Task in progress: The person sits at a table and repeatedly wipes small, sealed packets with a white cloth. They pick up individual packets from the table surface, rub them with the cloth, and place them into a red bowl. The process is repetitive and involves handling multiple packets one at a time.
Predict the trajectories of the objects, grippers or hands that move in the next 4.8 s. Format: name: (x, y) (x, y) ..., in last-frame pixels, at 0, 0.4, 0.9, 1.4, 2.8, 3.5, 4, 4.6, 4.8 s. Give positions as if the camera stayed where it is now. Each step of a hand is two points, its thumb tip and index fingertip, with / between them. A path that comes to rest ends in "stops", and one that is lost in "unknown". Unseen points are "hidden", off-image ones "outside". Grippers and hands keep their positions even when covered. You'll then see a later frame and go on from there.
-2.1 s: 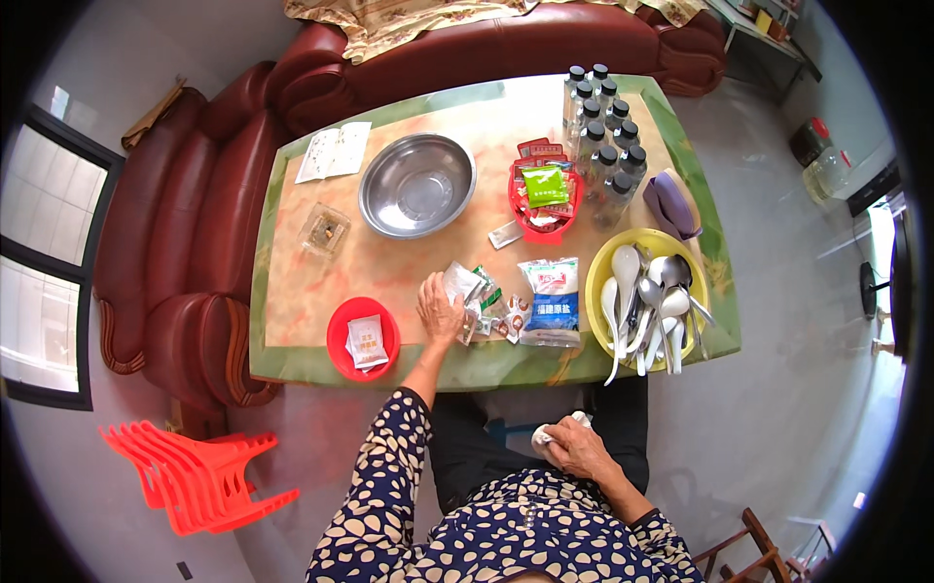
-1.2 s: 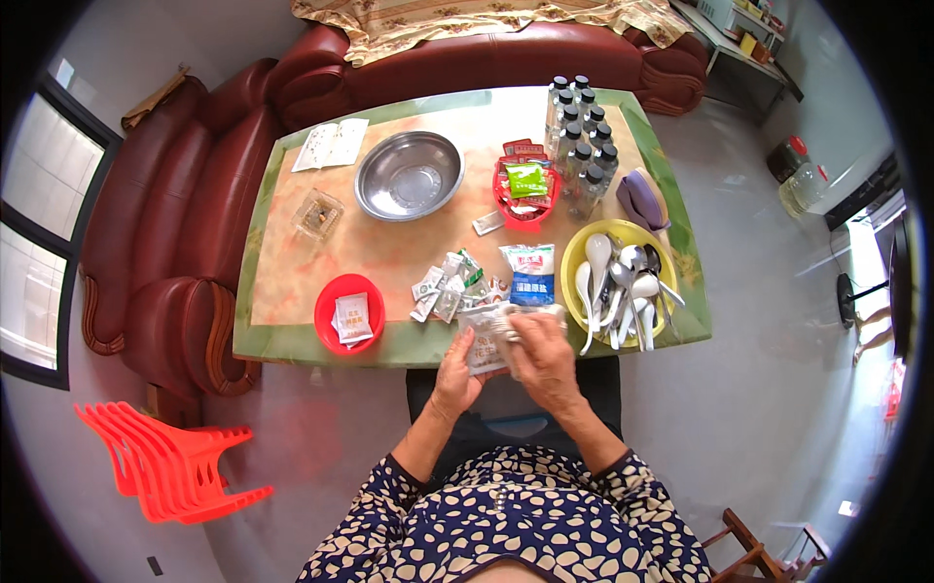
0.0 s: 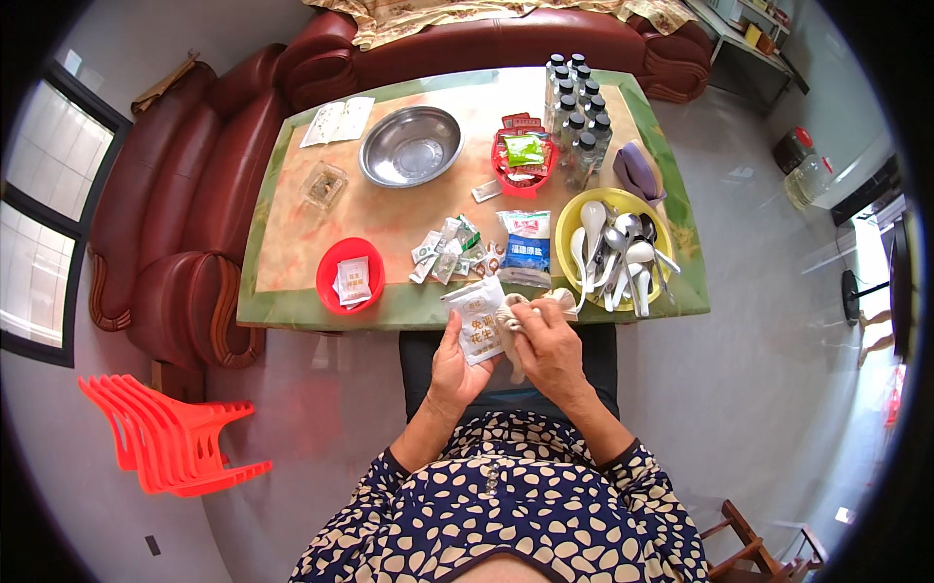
white cloth: (520, 318) (531, 307) (499, 318) (529, 316) (521, 296) (514, 368) (541, 350) (507, 319) (501, 357)
white packet with gold lettering: (479, 321) (497, 334) (521, 310) (493, 316) (489, 326) (485, 309) (500, 337) (499, 305) (496, 314)
left hand: (448, 311)/(483, 296) (470, 320)/(497, 302) (468, 318)/(509, 301) (473, 311)/(505, 300) (466, 315)/(498, 301) (465, 302)/(490, 289) (489, 330)/(497, 319) (493, 333)/(496, 308) (475, 323)/(484, 308)
right hand: (520, 336)/(514, 311) (529, 331)/(526, 303) (498, 345)/(495, 321) (522, 343)/(519, 312) (511, 321)/(506, 291) (517, 372)/(508, 354) (524, 335)/(517, 324) (494, 344)/(495, 322) (506, 360)/(497, 343)

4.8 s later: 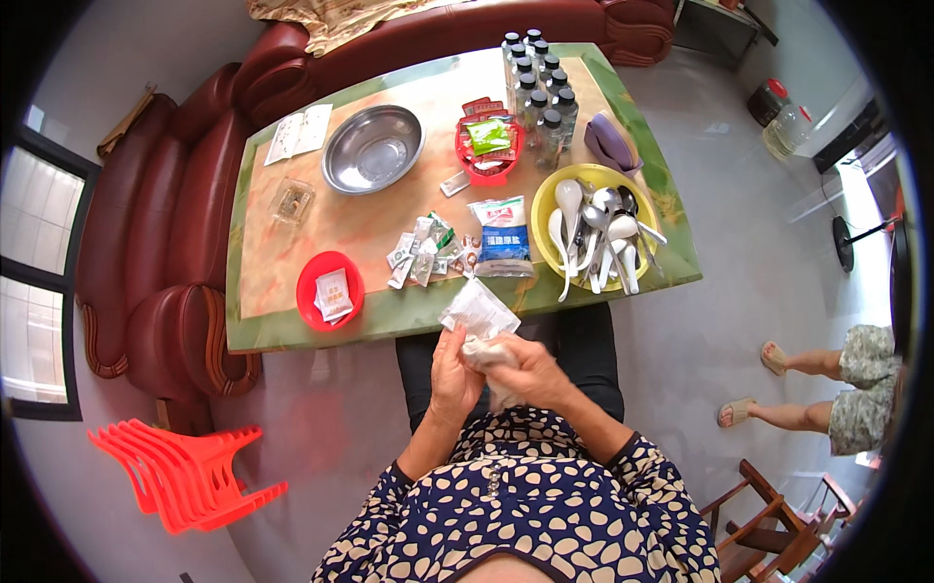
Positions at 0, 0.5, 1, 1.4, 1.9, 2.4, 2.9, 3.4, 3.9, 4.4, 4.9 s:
white cloth: (489, 359) (544, 330) (486, 327) (521, 320) (660, 460) (632, 435) (480, 331) (468, 327) (488, 344) (495, 299) (463, 357)
white packet with gold lettering: (479, 313) (471, 318) (490, 303) (471, 328) (488, 336) (505, 346) (503, 312) (490, 309) (463, 320) (476, 328) (475, 319)
left hand: (458, 326)/(467, 309) (451, 324)/(455, 304) (474, 329)/(483, 309) (453, 327)/(455, 310) (470, 330)/(477, 311) (489, 338)/(499, 321) (492, 341)/(495, 313) (490, 351)/(482, 317) (456, 331)/(454, 307) (451, 328)/(468, 305) (426, 328)/(467, 306)
right hand: (494, 361)/(483, 344) (568, 311)/(547, 291) (491, 344)/(486, 313) (524, 325)/(518, 299) (660, 460)/(642, 432) (625, 448)/(612, 409) (497, 348)/(487, 322) (484, 339)/(469, 320) (502, 352)/(486, 326) (498, 328)/(484, 299) (478, 375)/(456, 353)

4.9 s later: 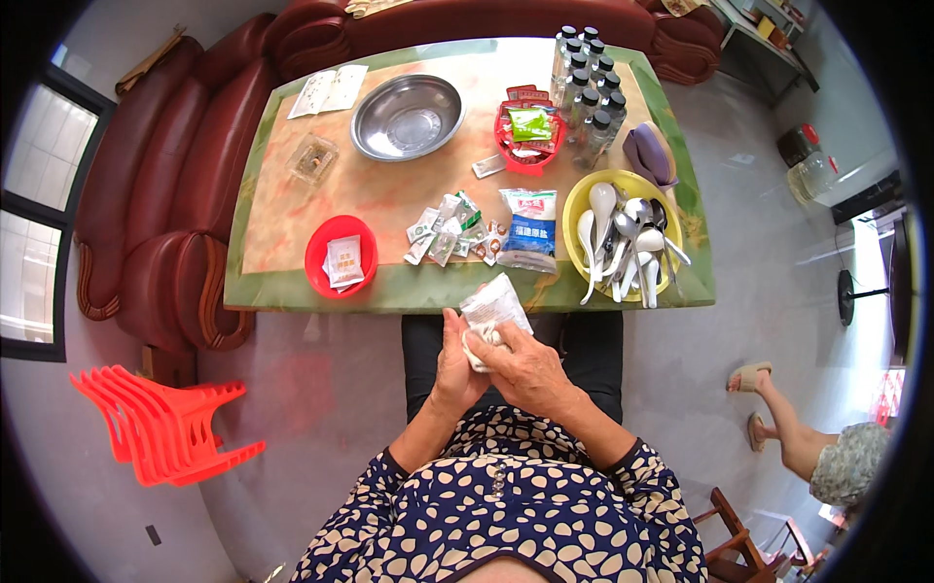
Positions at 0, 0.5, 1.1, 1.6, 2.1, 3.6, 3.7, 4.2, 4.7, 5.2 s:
white cloth: (480, 347) (538, 346) (485, 361) (494, 301) (513, 303) (504, 368) (501, 367) (516, 360) stops
white packet with gold lettering: (496, 309) (495, 328) (477, 316) (474, 332) (470, 314) (349, 256) stops
green-edged packet: (466, 211) (466, 211) (466, 211) (466, 211) (466, 211) (466, 211) (466, 211) (466, 211) (464, 199) (454, 179)
left hand: (445, 311)/(489, 294) (467, 316)/(480, 299) (445, 308)/(481, 289) (443, 316)/(483, 296) (436, 306)/(472, 290) (338, 250)/(323, 242) (364, 241)/(351, 231) (477, 234)/(466, 215) (470, 225)/(460, 205) (446, 189)/(443, 188)
right hand: (491, 368)/(474, 343) (510, 336)/(508, 314) (490, 373)/(480, 349) (493, 327)/(490, 295) (498, 339)/(495, 305) (508, 382)/(497, 361) (507, 383)/(494, 361) (518, 375)/(509, 356) (522, 373)/(514, 354) (524, 372)/(516, 350)

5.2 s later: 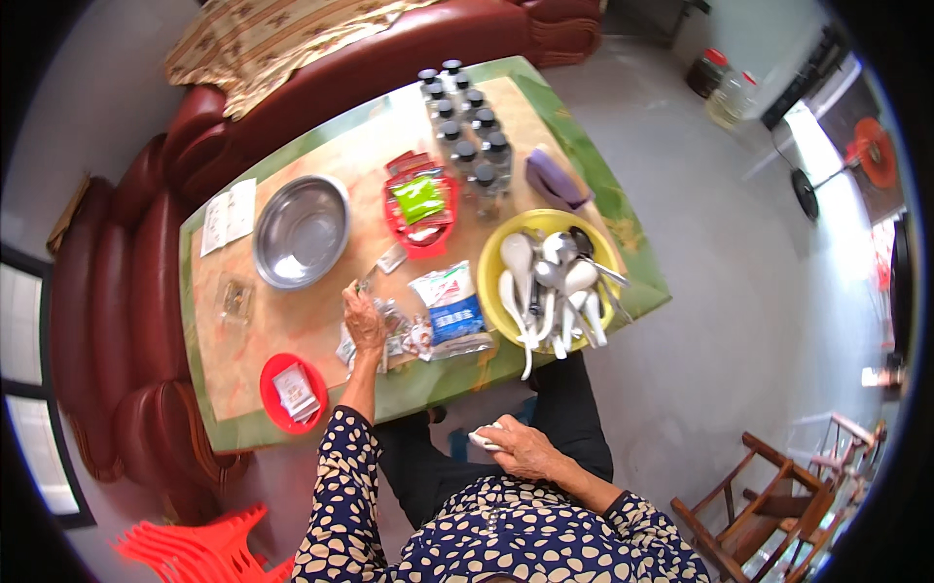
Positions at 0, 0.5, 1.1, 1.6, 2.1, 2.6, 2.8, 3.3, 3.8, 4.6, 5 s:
white cloth: (486, 439) (429, 416) (435, 426) (442, 426) (467, 498) (440, 462) (452, 459) (438, 476) (437, 486) (429, 452) (411, 450)
green-edged packet: (362, 289) (428, 389) (429, 424) (419, 447) (419, 444) (426, 438) (427, 441) (423, 447) (407, 442) (415, 436) (414, 434)
left hand: (362, 292)/(360, 292) (406, 388)/(423, 373) (414, 421)/(437, 392) (409, 427)/(414, 408) (409, 427)/(414, 412) (404, 428)/(430, 409) (398, 428)/(427, 403) (379, 433)/(420, 412) (381, 429)/(399, 412) (393, 427)/(410, 399) (392, 431)/(421, 401)
right hand: (493, 452)/(478, 435) (448, 425)/(427, 403) (452, 439)/(429, 417) (469, 438)/(435, 422) (485, 490)/(456, 487) (464, 470)/(435, 455) (472, 467)/(439, 453) (460, 482)/(430, 472) (457, 480)/(433, 468) (443, 460)/(429, 445) (430, 462)/(405, 440)

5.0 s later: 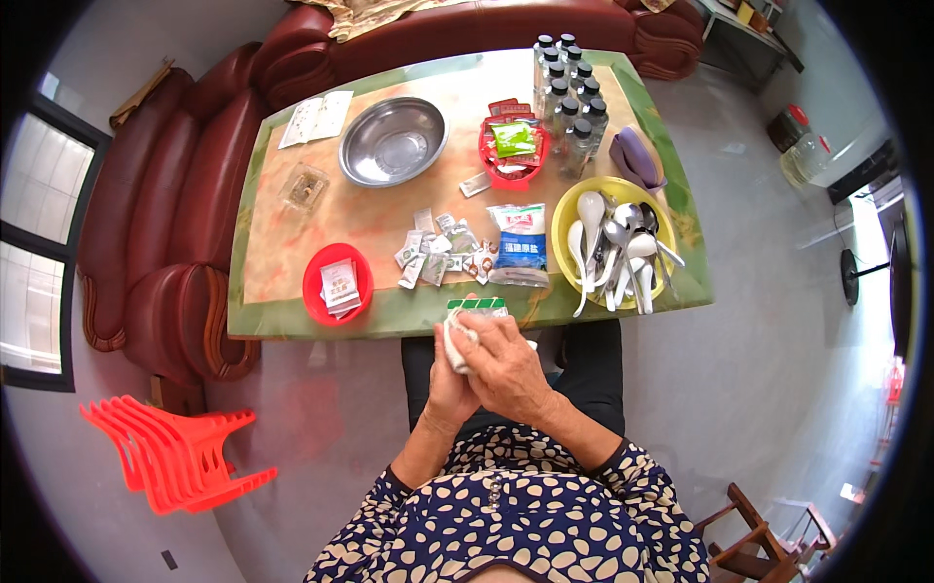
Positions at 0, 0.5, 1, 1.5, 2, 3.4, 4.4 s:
white cloth: (458, 344) (486, 360) (449, 365) (461, 361) (472, 337) (489, 389) (498, 386)
green-edged packet: (477, 313) (460, 325) (462, 327) (459, 329) (454, 334) (349, 282) (345, 283)
left hand: (442, 325)/(479, 303) (432, 322)/(454, 295) (418, 329)/(465, 304) (433, 330)/(473, 316) (451, 337)/(460, 311) (343, 289)/(331, 281) (435, 277)/(430, 267)
right hand: (471, 363)/(457, 330) (498, 384)/(482, 354) (469, 385)/(443, 361) (481, 377)/(457, 354) (486, 360)/(473, 331) (503, 403)/(484, 387) (508, 402)/(493, 387)

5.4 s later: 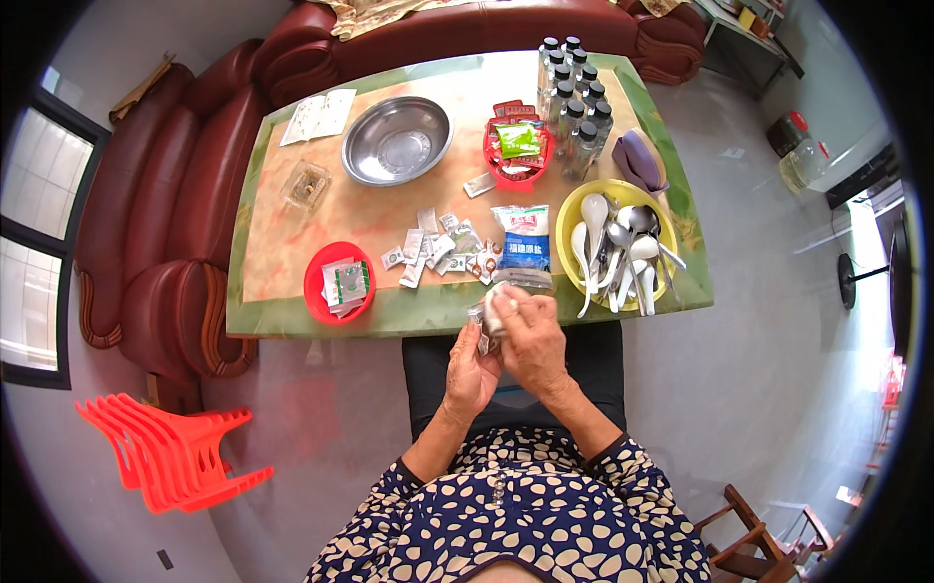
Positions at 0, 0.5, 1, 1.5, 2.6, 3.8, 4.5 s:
white cloth: (498, 309) (487, 346) (491, 363) (461, 360) (545, 336) (480, 382) (698, 311)
silver packet with green print: (483, 321) (485, 318) (478, 325) (486, 326) (475, 328) (453, 332) (509, 342)
left hand: (463, 322)/(488, 301) (463, 329)/(474, 307) (447, 326)/(457, 306) (439, 328)/(472, 315) (458, 335)/(467, 315) (417, 320)/(460, 297) (466, 313)/(500, 308)
right hand: (506, 330)/(499, 300) (497, 372)/(489, 341) (497, 384)/(489, 352) (477, 373)/(463, 345) (540, 334)/(538, 316) (482, 385)/(459, 362) (718, 312)/(712, 296)

